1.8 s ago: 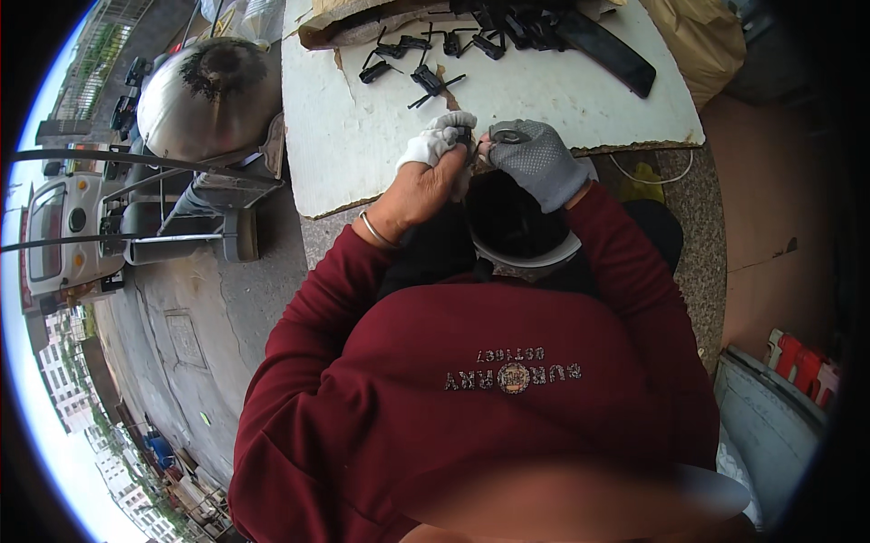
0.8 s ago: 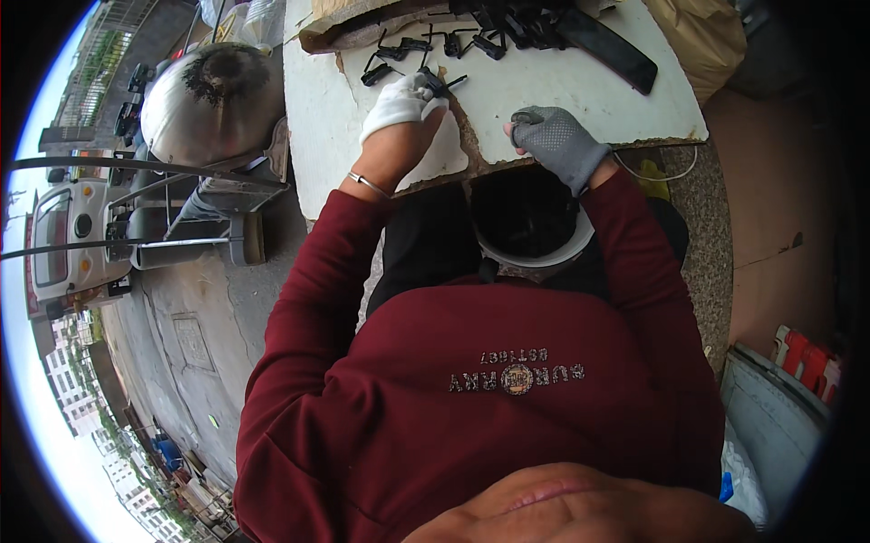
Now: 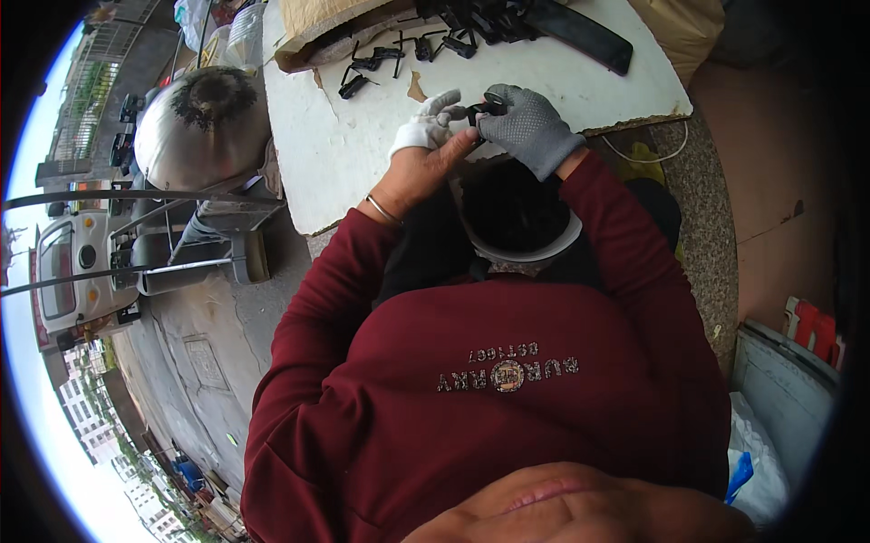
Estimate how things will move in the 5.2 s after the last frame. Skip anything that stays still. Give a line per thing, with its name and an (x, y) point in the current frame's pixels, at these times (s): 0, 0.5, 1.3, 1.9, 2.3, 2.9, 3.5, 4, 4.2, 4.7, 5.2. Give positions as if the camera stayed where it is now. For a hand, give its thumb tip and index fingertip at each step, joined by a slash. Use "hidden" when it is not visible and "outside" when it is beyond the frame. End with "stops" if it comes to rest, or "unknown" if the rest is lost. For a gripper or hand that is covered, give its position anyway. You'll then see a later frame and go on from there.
small metal trimming knife: (492, 105) (509, 91) (482, 127) (479, 151) (479, 139) (470, 151) (478, 146) (467, 174) (465, 170) (460, 158) (453, 144)
small black plastic part: (478, 111) (494, 115) (462, 138) (458, 129) (456, 139) (423, 142) (451, 152) (452, 189) (453, 173) hidden hidden
small black plastic part: (454, 114) (423, 92) (419, 112) (419, 112) (419, 112) (419, 112) (419, 112) (419, 112) (419, 112) (418, 110) (407, 121)
left hand: (466, 124)/(454, 100) (426, 98)/(415, 83) (461, 155)/(466, 155) (461, 143)/(461, 127) (463, 152)/(467, 147) (439, 152)/(442, 144) (458, 158)/(466, 157) (454, 192)/(460, 170) (453, 181)/(460, 158) (421, 119)/(427, 95) (439, 113)/(426, 115)
right hand: (481, 120)/(491, 113) (499, 100)/(501, 94) (465, 149)/(466, 126) (459, 162)/(473, 145) (471, 144)/(483, 165) (456, 155)/(457, 150) (466, 150)/(473, 151) (452, 183)/(468, 202) (479, 134)/(490, 166) (474, 136)/(485, 145) (450, 176)/(447, 159)

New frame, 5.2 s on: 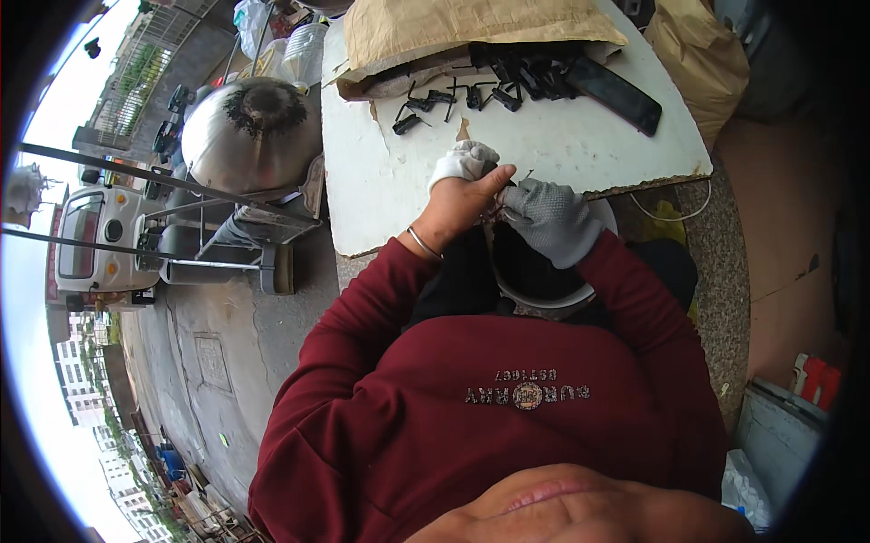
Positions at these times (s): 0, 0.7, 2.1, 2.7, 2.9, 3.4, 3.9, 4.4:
small metal trimming knife: (514, 189) (545, 217) (525, 228) (541, 202) (535, 207) (529, 210) hidden hidden
small black plastic part: (489, 170) (527, 208) (489, 218) (515, 200) (522, 204) (520, 229) hidden hidden
small black plastic part: (406, 124) (406, 124) (406, 124) (406, 124) (406, 124) (406, 124) (412, 124) (501, 194)
left hand: (509, 167)/(499, 167) (520, 217)/(524, 202) (490, 216)/(502, 202) (518, 210)/(526, 198) (525, 216)/(532, 209) (523, 239)/(526, 219) (410, 135)/(408, 126) (485, 215)/(485, 219)
right hand: (509, 210)/(509, 198) (523, 222)/(539, 220) (521, 240)/(519, 229) (532, 208)/(537, 212) (527, 217)/(532, 227) (519, 228)/(524, 225) (516, 221)/(528, 231) (504, 252)/(501, 235)

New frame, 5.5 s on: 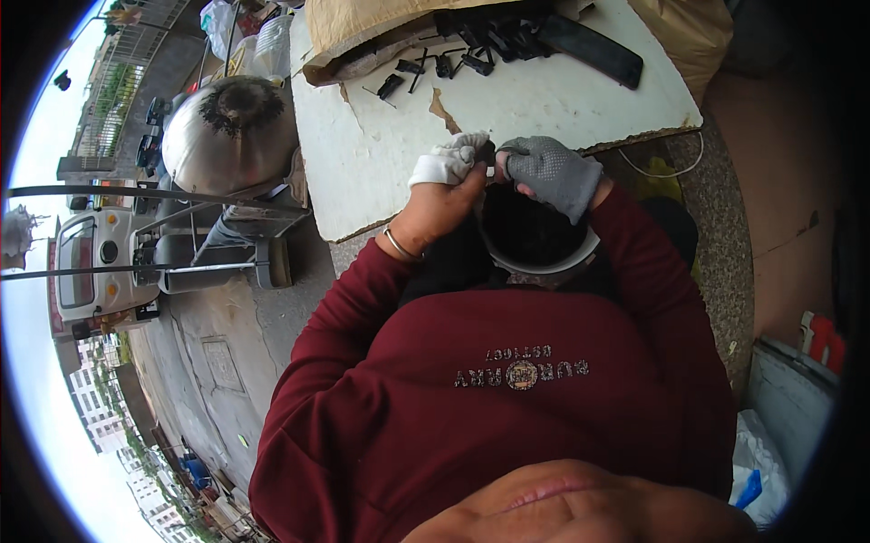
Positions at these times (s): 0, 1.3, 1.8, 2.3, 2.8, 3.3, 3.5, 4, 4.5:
small metal trimming knife: (506, 153) (510, 163) (514, 156) (517, 149) (521, 142) (548, 148) (542, 143) (523, 148) (534, 140)
small black plastic part: (389, 87) (389, 87) (389, 87) (389, 80) (492, 135) (506, 146) (508, 157) (465, 125) (490, 144)
left hand: (485, 165)/(491, 148) (493, 168)/(503, 159) (506, 196)/(510, 177) (397, 78)/(394, 68) (496, 140)/(501, 127) (539, 156)/(543, 147) (536, 158)/(538, 158) (485, 126)/(489, 115) (501, 144)/(510, 125)
right hand: (500, 166)/(503, 168) (497, 168)/(504, 181) (510, 173)/(528, 194) (517, 168)/(533, 177) (504, 145)/(515, 141) (538, 153)/(546, 174) (524, 159)/(529, 172) (521, 158)/(519, 150) (526, 151)/(524, 144)

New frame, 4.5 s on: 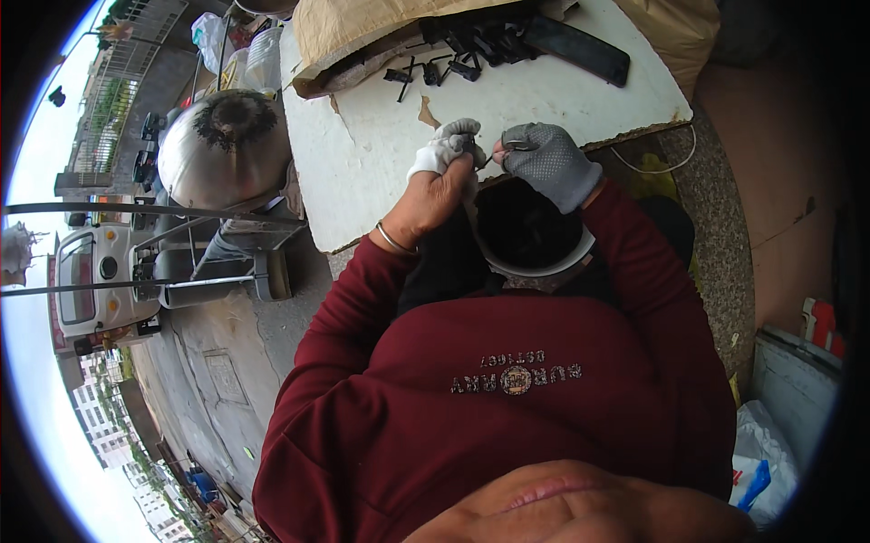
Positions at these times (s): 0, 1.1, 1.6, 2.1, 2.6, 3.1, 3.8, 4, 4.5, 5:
small metal trimming knife: (506, 149) hidden hidden hidden (505, 89) (553, 116) (540, 148) (546, 125) (510, 134) (498, 148)
small black plastic part: (397, 76) (397, 76) (383, 54) (395, 57) (445, 91) (515, 136) (497, 115) (519, 126) (494, 146) (459, 126)
left hand: (470, 156)/(480, 136) (453, 133)/(455, 122) (382, 67)/(384, 52) (400, 53)/(392, 52) (446, 100)/(441, 103) (509, 152)/(499, 115) (508, 126)/(505, 112) (524, 140)/(526, 128) (503, 146)/(507, 147) (468, 133)/(470, 118)
right hand: (498, 161)/(496, 155) (547, 105)/(555, 106) (539, 49)/(546, 25) (516, 74)/(517, 73) (502, 98)/(498, 84) (546, 113)/(546, 125) (527, 161)/(531, 134) (520, 136)/(533, 131) (492, 140)/(498, 166) (494, 158)/(495, 153)

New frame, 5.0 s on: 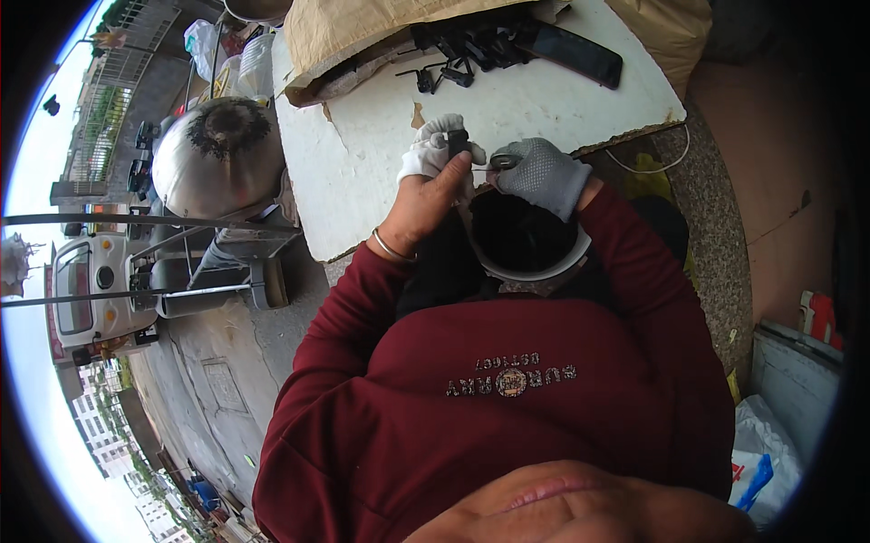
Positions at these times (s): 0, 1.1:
left hand: (467, 152)/(469, 135) (500, 191)/(490, 203)
right hand: (493, 175)/(494, 169) (499, 168)/(515, 190)

